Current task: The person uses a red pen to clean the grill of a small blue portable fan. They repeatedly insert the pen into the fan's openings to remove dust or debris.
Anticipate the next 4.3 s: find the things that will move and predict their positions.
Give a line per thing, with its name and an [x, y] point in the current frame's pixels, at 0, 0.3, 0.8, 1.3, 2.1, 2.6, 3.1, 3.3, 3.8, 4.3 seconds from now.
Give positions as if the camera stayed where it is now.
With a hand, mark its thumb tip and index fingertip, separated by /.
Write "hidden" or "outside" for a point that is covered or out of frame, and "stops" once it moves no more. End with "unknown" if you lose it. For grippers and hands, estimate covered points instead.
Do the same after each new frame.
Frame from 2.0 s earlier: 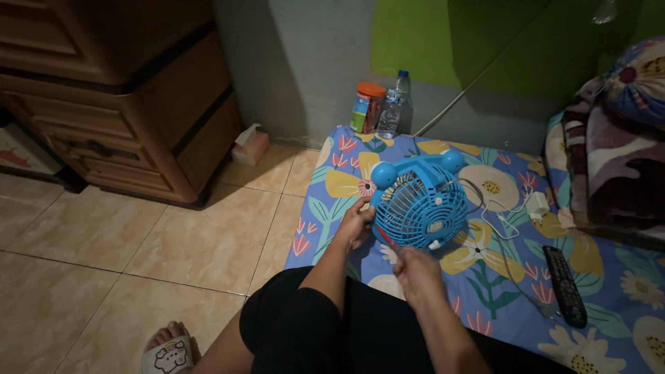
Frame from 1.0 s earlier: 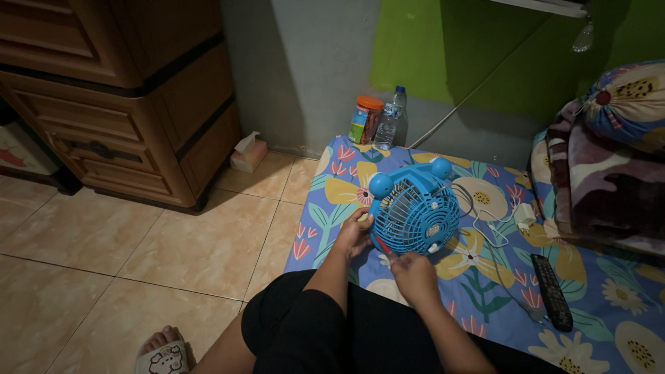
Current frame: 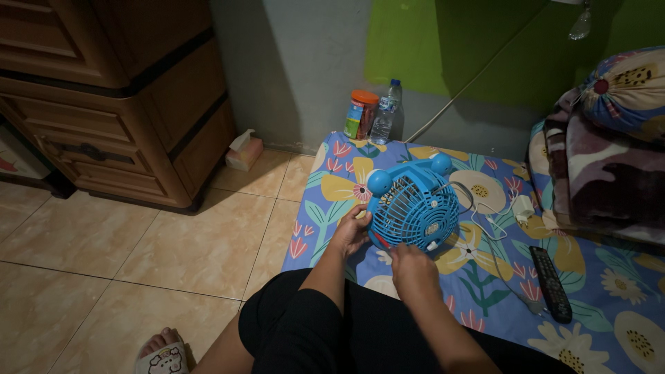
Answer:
red pen with clear handle: [388, 247] [389, 247] [395, 251] [395, 253] [399, 254] [400, 252] [398, 255] [399, 252] [401, 252] [394, 260]
right hand: [392, 253]/[399, 252] [393, 255]/[401, 244] [402, 261]/[408, 256] [398, 267]/[408, 256] [406, 270]/[412, 265] [409, 259]/[414, 253] [402, 268]/[414, 259] [412, 258]/[416, 257] [413, 271]/[416, 253] [408, 270]/[399, 272]

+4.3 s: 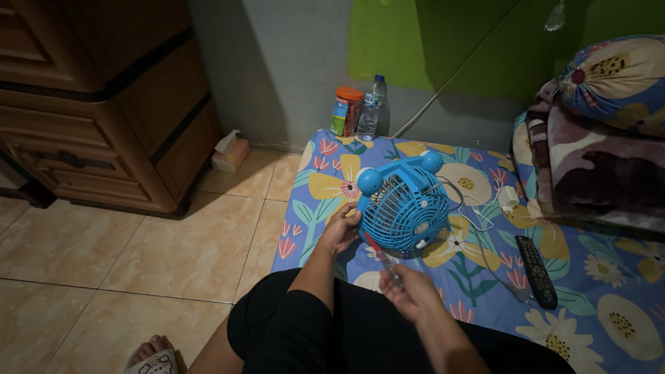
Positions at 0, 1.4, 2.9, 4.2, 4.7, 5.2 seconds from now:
right hand: [397, 265]/[388, 268] [396, 268]/[399, 256] [401, 268]/[400, 253] [396, 268]/[394, 266] stops

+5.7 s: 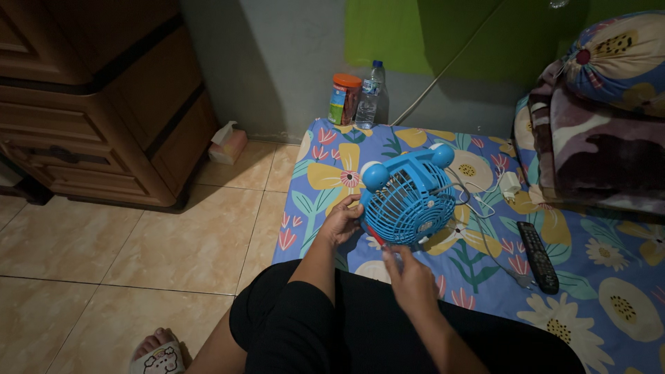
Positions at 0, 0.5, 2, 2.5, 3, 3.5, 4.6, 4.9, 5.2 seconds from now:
small blue portable fan: [408, 197] [409, 197] [411, 198] [412, 199] [412, 200] [415, 201] [425, 202] [435, 218] [442, 229]
red pen with clear handle: [383, 244] [391, 245] [389, 245] [387, 244] [389, 247] [402, 250] [421, 243] [433, 258] [437, 269]
left hand: [363, 206]/[365, 196] [363, 205]/[365, 196] [365, 206]/[368, 196] [366, 207]/[369, 197] [365, 208]/[367, 197] [367, 207]/[369, 196] [385, 221]/[383, 208] [397, 232]/[393, 216] [404, 238]/[399, 219]
right hand: [390, 258]/[394, 257] [398, 260]/[404, 242] [400, 256]/[400, 251] [397, 263]/[401, 249] [403, 264]/[402, 244] [413, 266]/[413, 263] [380, 233]/[389, 232] [388, 238]/[397, 237] [395, 242]/[402, 244]

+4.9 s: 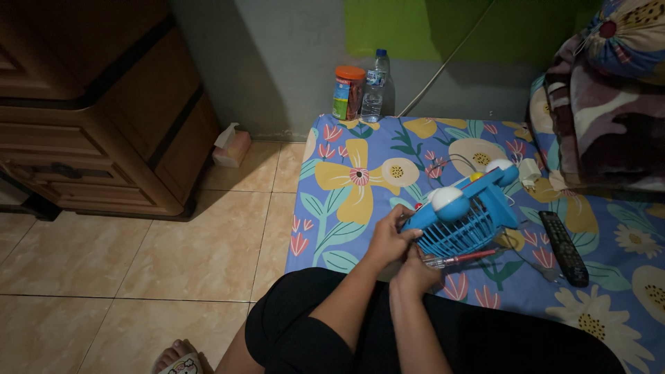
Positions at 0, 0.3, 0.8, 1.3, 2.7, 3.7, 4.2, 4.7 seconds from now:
small blue portable fan: [460, 216] [468, 227] [461, 211] [435, 193] [429, 191] [432, 192] [434, 195] [439, 198]
red pen with clear handle: [460, 259] [465, 270] [459, 256] [419, 242] [433, 232] [432, 247] [431, 250] [436, 253]
left hand: [420, 234]/[414, 217] [429, 240]/[422, 219] [423, 231]/[415, 213] [389, 210]/[387, 197] [382, 206]/[379, 196] [387, 210]/[383, 199] [390, 213]/[386, 202] [393, 217]/[389, 204]
right hand: [409, 240]/[419, 237] [417, 243]/[424, 244] [414, 240]/[421, 240] [424, 266]/[420, 268] [403, 248]/[405, 252] [386, 223]/[393, 220] [388, 225]/[393, 222] [394, 234]/[396, 234]

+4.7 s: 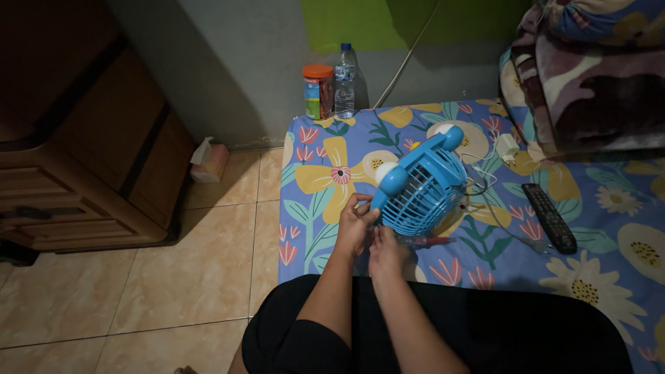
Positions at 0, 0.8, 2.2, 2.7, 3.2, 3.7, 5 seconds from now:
small blue portable fan: [421, 187] [406, 178] [385, 175] [383, 178] [391, 183] stops
red pen with clear handle: [427, 241] [473, 242] [386, 206] [369, 219] stops
left hand: [378, 211]/[373, 199] [364, 200]/[361, 184] [332, 179]/[330, 166] [326, 182]/[332, 175] [337, 181]/[340, 172] [355, 186]/[347, 174] [348, 187]/[343, 176]
right hand: [384, 227]/[386, 227] [431, 254]/[442, 251] [401, 229]/[402, 232] [379, 231]/[387, 237] [390, 227]/[373, 230] [385, 233]/[391, 227] [375, 231]/[381, 228]

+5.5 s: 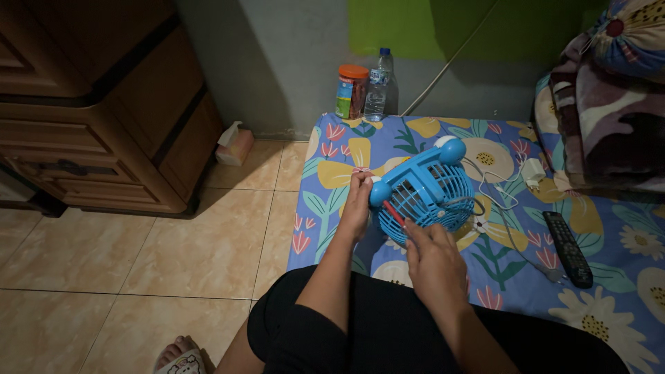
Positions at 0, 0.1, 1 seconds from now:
small blue portable fan: [425, 196] [427, 195] [428, 210]
red pen with clear handle: [400, 220] [404, 222] [491, 138]
right hand: [408, 245]/[408, 224] [415, 248]/[417, 223] [457, 163]/[475, 154]

